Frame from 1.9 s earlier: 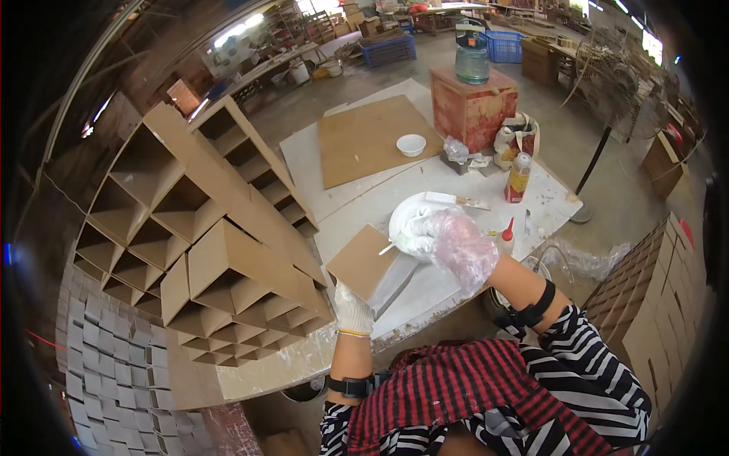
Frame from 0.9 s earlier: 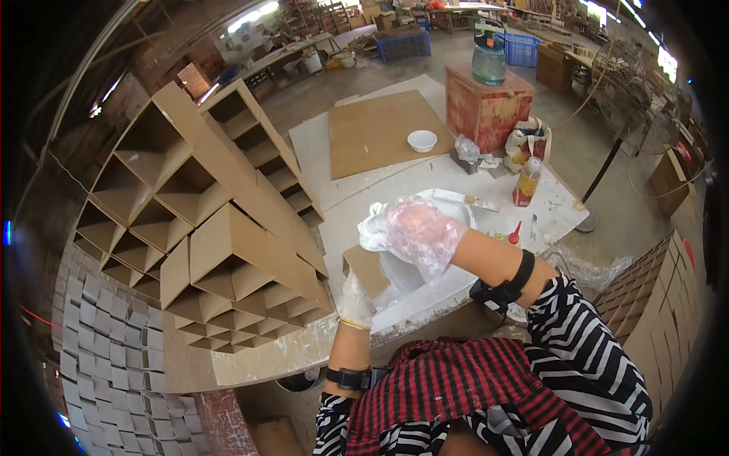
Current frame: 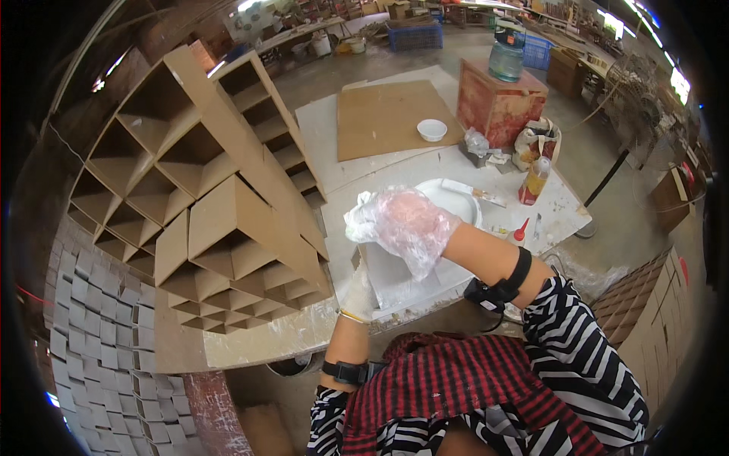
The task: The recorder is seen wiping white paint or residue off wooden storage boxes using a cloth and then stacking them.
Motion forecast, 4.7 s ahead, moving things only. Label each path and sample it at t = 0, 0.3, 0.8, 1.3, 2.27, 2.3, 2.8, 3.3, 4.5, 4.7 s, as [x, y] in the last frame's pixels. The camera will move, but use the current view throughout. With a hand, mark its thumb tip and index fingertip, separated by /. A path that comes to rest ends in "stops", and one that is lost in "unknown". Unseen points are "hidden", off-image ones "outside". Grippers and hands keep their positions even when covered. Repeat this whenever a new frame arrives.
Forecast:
small wooden box: [390, 271] [381, 259] [388, 275] [382, 276] [371, 278] [373, 275] [377, 277] [383, 280] [374, 272] [369, 269]
paint-soaked green cloth: [361, 219] [383, 313] [368, 203] [387, 220] [372, 248] [371, 238] [370, 273] [450, 205] [470, 221] [457, 223]
left hand: [362, 244]/[380, 239] [356, 246]/[379, 246] [349, 251]/[372, 247] [347, 259]/[365, 254] [343, 250]/[362, 239] [342, 251]/[361, 240] [344, 255]/[367, 248] [357, 283]/[366, 270] [342, 278]/[358, 259] [340, 273]/[354, 255]
right hand: [380, 237]/[364, 232] [397, 315]/[377, 316] [401, 235]/[372, 220] [409, 240]/[389, 233] [403, 281]/[376, 270] [399, 269]/[370, 256] [398, 283]/[378, 272] [458, 212]/[449, 208] [461, 227]/[456, 210] [451, 219]/[443, 205]

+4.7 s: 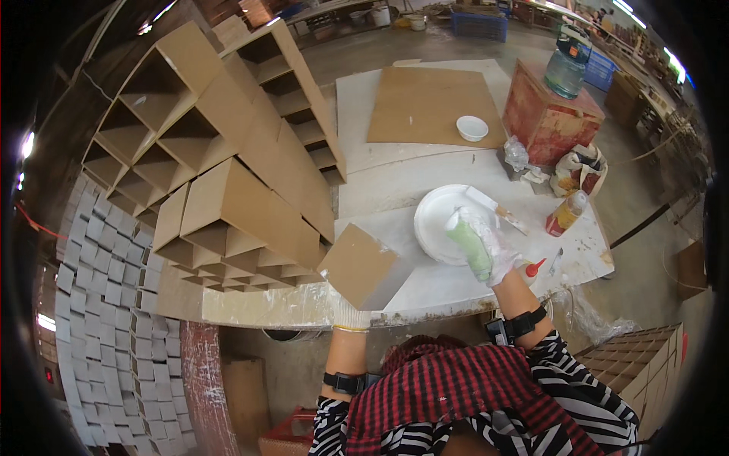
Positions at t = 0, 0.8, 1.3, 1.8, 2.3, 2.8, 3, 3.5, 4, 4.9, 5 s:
small wooden box: [363, 268] [354, 243] [358, 243] [371, 264] [367, 270] [376, 279] [371, 289] [371, 277] [371, 266] [370, 285] [367, 270]
paint-soaked green cloth: [468, 242] [376, 289] [391, 254] [376, 213] [351, 223] [340, 241] [328, 276] [337, 308] [335, 308] [361, 266] [358, 313]
left hand: [334, 265]/[351, 250] [358, 250]/[361, 231] [372, 253]/[368, 229] [343, 252]/[362, 242] [343, 257]/[363, 247] [348, 254]/[368, 248] [347, 263]/[370, 256] unknown
right hand: [463, 235]/[458, 217] [388, 304]/[368, 289] [405, 287]/[383, 262] [386, 250]/[365, 232] [367, 250]/[345, 237] [355, 262]/[331, 254] [366, 301]/[325, 283] [355, 313]/[333, 304] [364, 322]/[338, 312] [382, 290]/[351, 282] [382, 321]/[358, 312]

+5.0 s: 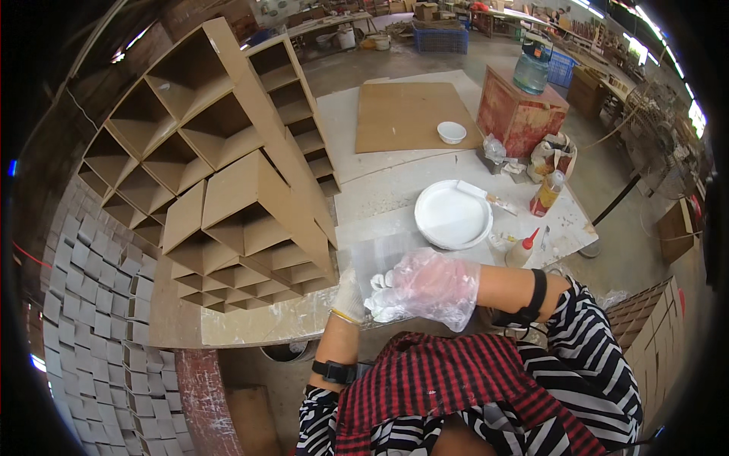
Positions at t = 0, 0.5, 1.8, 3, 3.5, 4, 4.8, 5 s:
small wooden box: [382, 262] [382, 274] [381, 273] [378, 268] [365, 252] [366, 245] [378, 257] [386, 260]
paint-soaked green cloth: [385, 298] [364, 279] [368, 280] [422, 237] [389, 270] [384, 287] [409, 257] [395, 204]
left hand: [360, 248]/[383, 244] [362, 247]/[384, 242] [354, 257]/[380, 247] [347, 264]/[363, 249] [386, 256]/[375, 241] [361, 252]/[358, 236] [377, 250]/[389, 240] [363, 256]/[376, 247]
right hand: [410, 301]/[385, 298] [393, 292]/[360, 277] [409, 299]/[360, 284] [417, 233]/[399, 219] [401, 290]/[391, 278] [401, 296]/[384, 282] [431, 277]/[402, 263] [430, 245]/[392, 217]

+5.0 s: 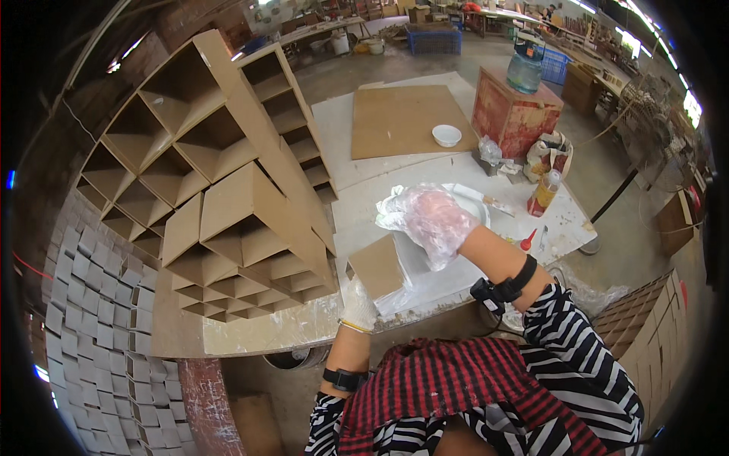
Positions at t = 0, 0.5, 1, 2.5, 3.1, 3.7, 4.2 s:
small wooden box: [385, 266] [384, 277] [392, 292] [389, 288] [387, 274] [388, 284] [386, 269]
paint-soaked green cloth: [393, 211] [381, 232] [368, 275] [371, 245] [383, 312] [370, 295] [425, 229]
left hand: [362, 263]/[375, 253] [375, 272]/[378, 259] [365, 260]/[386, 257] [363, 267]/[379, 258] [368, 264]/[385, 258] [370, 266]/[387, 264] [362, 271]/[374, 260]
right hand: [429, 250]/[390, 223] [404, 254]/[378, 245] [389, 286]/[368, 277] [389, 260]/[367, 251] [411, 319]/[374, 300] [396, 321]/[359, 300] [424, 214]/[409, 200]

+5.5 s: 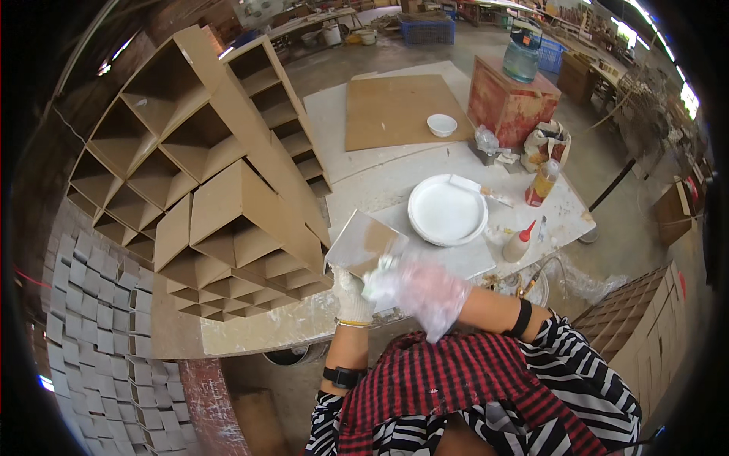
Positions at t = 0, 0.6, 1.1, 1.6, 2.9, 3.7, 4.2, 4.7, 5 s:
small wooden box: [364, 247] [370, 252] [377, 260] [378, 267] [377, 261] [400, 274] [398, 278] [385, 272] [379, 269]
paint-soaked green cloth: [382, 284] [429, 242] [404, 227] [412, 195] [399, 277] [369, 236] [366, 226] [372, 209] [373, 297]
left hand: [333, 252]/[350, 240] [338, 247]/[359, 229] [340, 250]/[362, 234] [347, 259]/[368, 242] [355, 248]/[373, 239] [374, 250]/[389, 242] [373, 252]/[389, 246] unknown
right hand: [391, 287]/[374, 275] [418, 232]/[405, 221] [416, 235]/[398, 226] [423, 220]/[405, 205] [408, 271]/[388, 254] [396, 266]/[372, 257] [399, 262]/[359, 240] [423, 253]/[373, 228] [417, 303]/[368, 281]

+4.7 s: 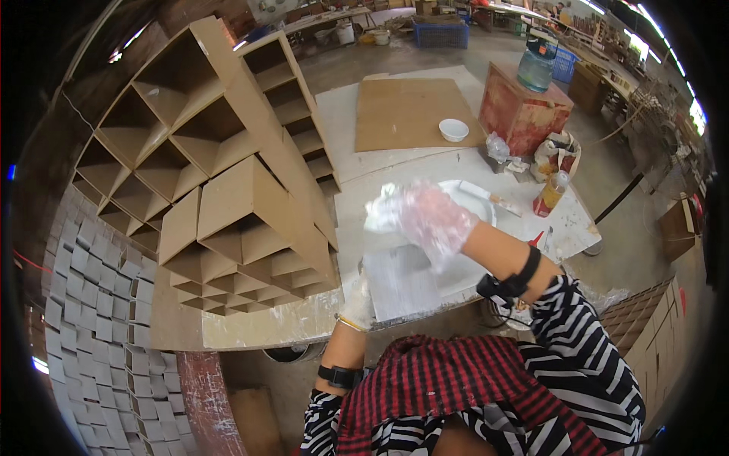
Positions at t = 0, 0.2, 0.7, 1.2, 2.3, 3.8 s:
small wooden box: [392, 274] [386, 271] [392, 269] [392, 258] [396, 268] [390, 303]
paint-soaked green cloth: [383, 211] [379, 300] [391, 295] [430, 225] [425, 214] [352, 255]
right hand: [431, 259]/[382, 230] [422, 308]/[374, 284] [417, 288]/[387, 276] [435, 201]/[417, 198] [430, 182]/[406, 184] [384, 285]/[346, 281]

